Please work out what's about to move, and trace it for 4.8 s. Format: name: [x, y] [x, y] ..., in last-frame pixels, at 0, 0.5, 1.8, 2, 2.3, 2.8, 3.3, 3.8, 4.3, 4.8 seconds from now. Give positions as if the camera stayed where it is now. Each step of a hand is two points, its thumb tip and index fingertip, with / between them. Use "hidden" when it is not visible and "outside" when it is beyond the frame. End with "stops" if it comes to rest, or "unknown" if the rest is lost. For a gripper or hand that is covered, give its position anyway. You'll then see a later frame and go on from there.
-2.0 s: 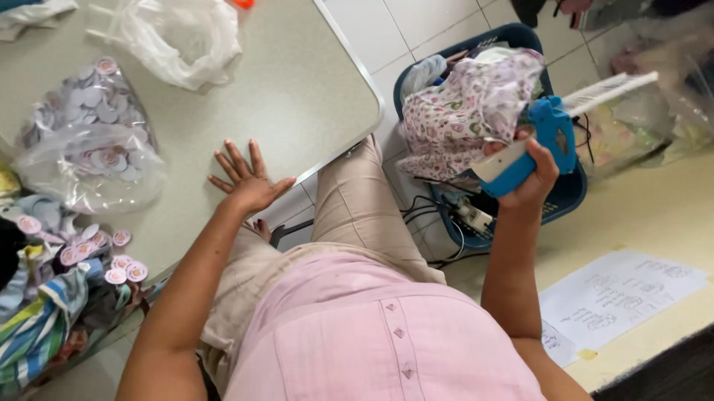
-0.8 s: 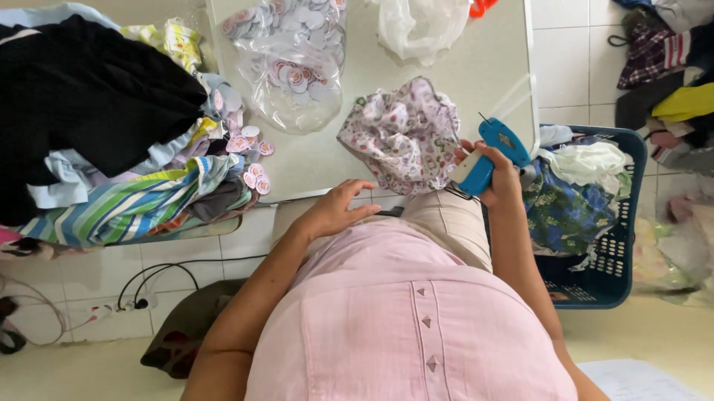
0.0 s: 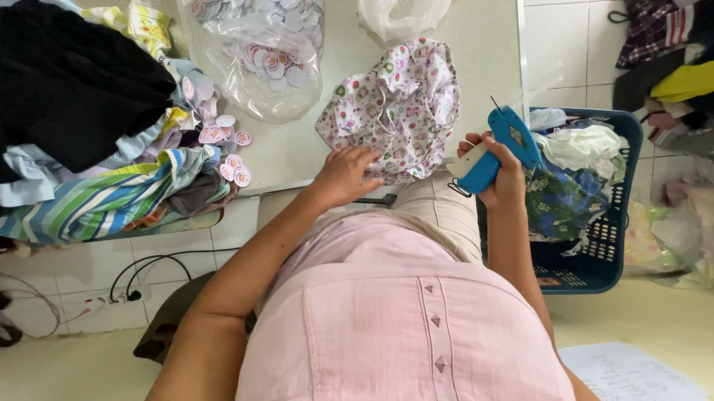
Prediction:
white floral-print garment: [393, 111] [386, 108] [377, 117] [370, 121] [355, 133] [363, 132] [351, 131] [372, 130] [390, 138] [395, 149]
blue tagging gun: [500, 148] [474, 180] [448, 168] [452, 168] [456, 172] [448, 169] [432, 164] [483, 145] [490, 157] [491, 165]
left hand: [379, 183]/[377, 157] [404, 132]/[400, 108] [396, 145]/[400, 134] [400, 149]/[405, 128] [361, 161]/[368, 140] [357, 121]/[358, 128] [401, 178]/[392, 186] [403, 191]/[404, 179] [387, 156]/[388, 146] [346, 102]/[353, 98]
right hand: [491, 137]/[486, 137] [460, 172]/[456, 168] [434, 162]/[430, 163] [438, 161]/[434, 162] [442, 162]/[434, 164] [431, 164]/[430, 163] [416, 169]/[416, 159] [463, 145]/[461, 132] [465, 163]/[465, 139] [461, 178]/[469, 157]

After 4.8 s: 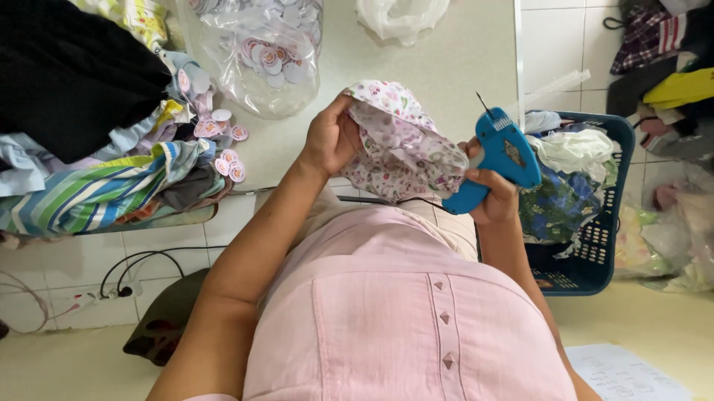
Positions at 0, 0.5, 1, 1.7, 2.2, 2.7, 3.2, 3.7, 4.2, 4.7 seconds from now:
white floral-print garment: [402, 143] [418, 121] [426, 100] [419, 101] [419, 108] [413, 111] [412, 107] [414, 110] [415, 96] [399, 113]
blue tagging gun: [499, 159] [520, 139] [537, 135] [501, 147] [490, 151] [487, 154] [488, 159] [483, 166] [474, 160] [474, 149]
left hand: [353, 95]/[361, 91] [361, 77]/[379, 67] [368, 122]/[377, 110] [364, 138]/[355, 123] [358, 134]/[363, 128] [383, 163]/[386, 154] [399, 162]/[401, 159] [399, 6]/[401, 2] [423, 154]/[419, 131] [377, 143]/[381, 143]
right hand: [468, 172]/[477, 151] [493, 145]/[493, 114] [514, 140]/[511, 106] [485, 146]/[485, 131] [475, 149]/[469, 133] [470, 153]/[467, 136] [471, 157]/[470, 142] [467, 163]/[466, 150] [462, 166]/[456, 154] [452, 157]/[448, 129]

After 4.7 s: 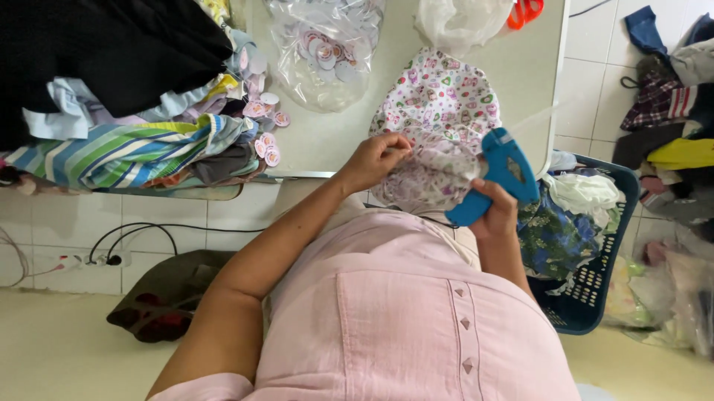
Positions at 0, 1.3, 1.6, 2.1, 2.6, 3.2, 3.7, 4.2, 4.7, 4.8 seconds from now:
white floral-print garment: [435, 128] [403, 129] [410, 135] [401, 139] [411, 137] [417, 135] [429, 123] [430, 122] stops
blue tagging gun: [501, 175] [446, 137] [450, 146] [443, 146] [450, 156] [452, 172] [438, 174] [437, 174] [444, 173] [444, 173]
round pink-and-white paper tag: hidden hidden hidden [324, 61] [373, 140] [386, 110] [395, 118] [404, 121] [413, 125] [413, 125]
left hand: [407, 153]/[411, 153] [344, 87]/[345, 67] [344, 86]/[338, 70] [334, 70]/[338, 62] [377, 148]/[381, 139] [385, 116]/[384, 98] [396, 127]/[398, 99] [394, 131]/[408, 102] stops
right hand: [480, 178]/[478, 152] [423, 122]/[436, 133] [428, 142]/[435, 139] [422, 150]/[427, 139] [430, 153]/[435, 140] [415, 190]/[423, 174] [401, 190]/[406, 176] [403, 195]/[409, 181] [408, 193]/[414, 177] [408, 194]/[414, 176]

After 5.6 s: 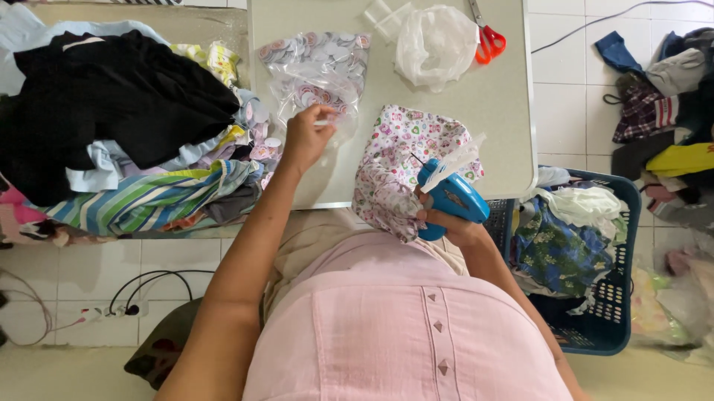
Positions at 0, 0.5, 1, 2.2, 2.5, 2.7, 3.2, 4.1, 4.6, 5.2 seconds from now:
blue tagging gun: [450, 196] [439, 202] [440, 208] [475, 188] [468, 210] [469, 205] [461, 204] [439, 209] [453, 214] [456, 212]
left hand: [331, 126]/[333, 110] [392, 166]/[399, 158] [400, 189]/[406, 174] [402, 197]/[402, 194] [397, 180]/[399, 178] [392, 171]/[394, 171] [391, 181]/[393, 177] [402, 183]/[409, 176] [418, 197]/[426, 184] [424, 198]/[427, 188]
right hand: [416, 215]/[424, 200] [407, 223]/[416, 210] [408, 227]/[411, 218] [438, 209]/[448, 192] [443, 233]/[441, 223] [442, 229]/[442, 221] [440, 227]/[442, 226] [424, 208]/[428, 185] [425, 210]/[436, 208] [424, 214]/[443, 187]

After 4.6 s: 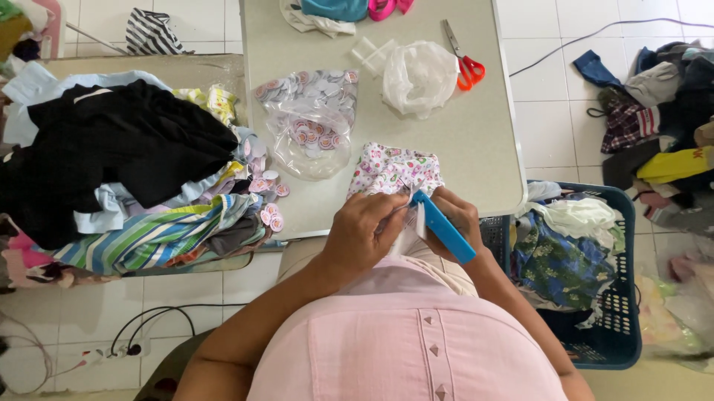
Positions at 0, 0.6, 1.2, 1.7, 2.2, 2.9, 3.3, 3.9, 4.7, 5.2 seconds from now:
white floral-print garment: [396, 178] [393, 179] [390, 178] [397, 185] [387, 186] [369, 194] [378, 192] stops
blue tagging gun: [442, 226] [447, 224] [442, 223] [424, 241] [430, 239] [456, 257] [454, 251] [451, 244] [445, 208] [396, 187]
left hand: [404, 211]/[411, 199] [411, 212]/[412, 202] [411, 219]/[419, 201] [386, 218]/[399, 206] [384, 225]/[388, 209] [424, 231]/[428, 233] [419, 222]/[422, 225] [393, 194]/[395, 196] [366, 194]/[372, 193] [363, 211]/[365, 208]
right hand: [415, 223]/[426, 221] [417, 228]/[432, 200] [419, 240]/[418, 232] [402, 269]/[401, 263] [404, 264]/[405, 260] [428, 272]/[426, 267] [417, 260]/[420, 256] [424, 251]/[427, 247] [420, 220]/[418, 209] [377, 212]/[375, 188]

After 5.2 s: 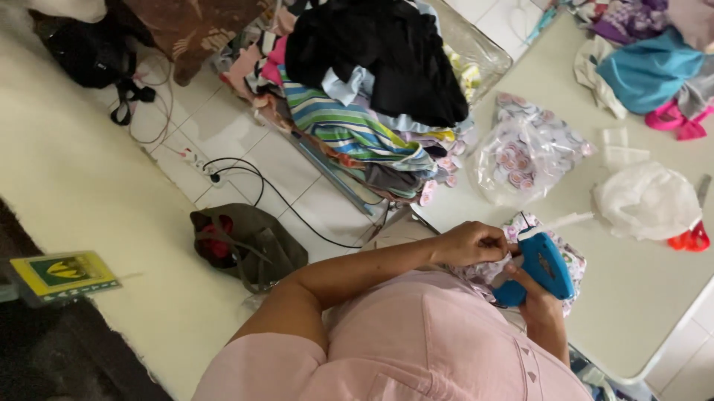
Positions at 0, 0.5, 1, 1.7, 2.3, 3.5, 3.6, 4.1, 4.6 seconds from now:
white floral-print garment: [519, 256] [520, 261] [517, 261] [512, 244] [540, 257] [337, 52] [346, 53] [352, 47] [352, 47]
blue tagging gun: [540, 270] [528, 260] [543, 262] [580, 271] [672, 316] [493, 255] [495, 269] [512, 299] [513, 316]
left hand: [499, 258]/[501, 258] [490, 245]/[493, 247] [490, 242]/[493, 245] [511, 247]/[522, 250] [464, 214]/[475, 241] [419, 170]/[422, 127] [418, 168]/[421, 127] [421, 158]/[423, 115] [451, 191]/[465, 152]
right hand: [503, 270]/[518, 252] [498, 270]/[506, 247] [511, 264]/[517, 247] [556, 283]/[557, 270] outside [476, 241]/[480, 237] [482, 254]/[485, 251] [500, 282]/[501, 279] [507, 297]/[508, 294]

